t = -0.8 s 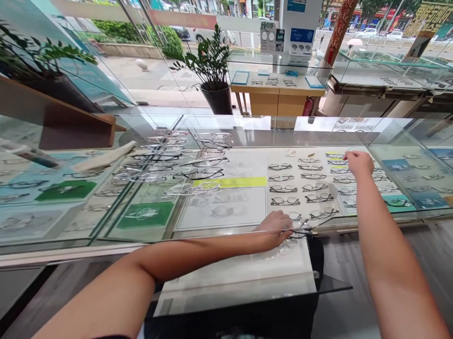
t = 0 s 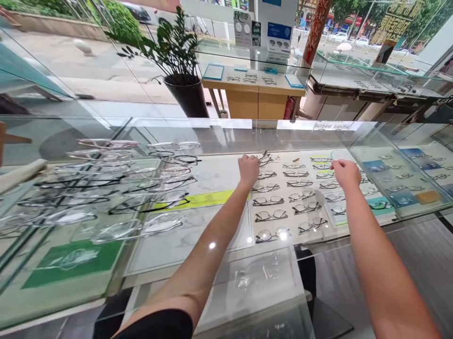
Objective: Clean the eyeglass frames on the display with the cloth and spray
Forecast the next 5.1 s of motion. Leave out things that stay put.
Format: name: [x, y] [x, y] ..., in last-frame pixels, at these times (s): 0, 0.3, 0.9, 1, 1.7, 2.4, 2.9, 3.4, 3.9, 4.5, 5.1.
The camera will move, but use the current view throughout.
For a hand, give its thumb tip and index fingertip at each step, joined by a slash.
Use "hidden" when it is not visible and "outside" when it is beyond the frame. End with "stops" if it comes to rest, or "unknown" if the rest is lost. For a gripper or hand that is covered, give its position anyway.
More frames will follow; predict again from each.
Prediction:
left hand: [258, 162]/[262, 165] [261, 165]/[264, 169] [264, 167]/[266, 168] [264, 167]/[266, 167] [271, 216]/[269, 215] [271, 218]/[270, 222] [268, 202]/[269, 200] [269, 203]/[269, 208] [269, 195]/[268, 192] [264, 187]/[265, 191] [264, 185]/[264, 184]

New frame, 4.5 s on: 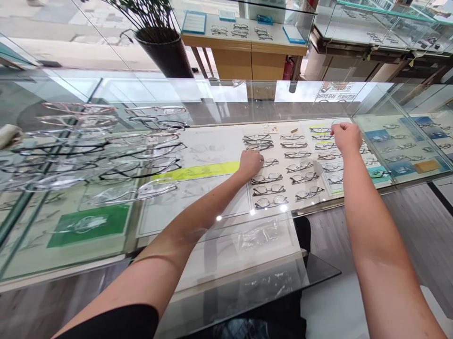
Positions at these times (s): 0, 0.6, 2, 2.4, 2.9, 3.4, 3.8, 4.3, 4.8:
dark metal eyeglasses: [258, 142] [258, 142] [258, 142] [258, 142] [261, 144] [262, 149] stops
slim dark eyeglasses: [259, 147] [259, 147] [265, 156] stops
left hand: [261, 160]/[262, 164] [261, 158]/[261, 157] [261, 156]/[262, 159] [261, 158]/[261, 160] [264, 151]/[261, 150] [266, 154]/[263, 153] [265, 150]/[262, 149] [268, 145]/[262, 142] [271, 145]/[264, 145]

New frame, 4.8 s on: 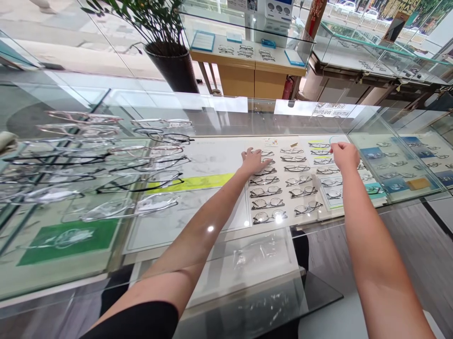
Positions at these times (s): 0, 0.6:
left hand: [271, 158]/[264, 157] [258, 159]/[255, 150]

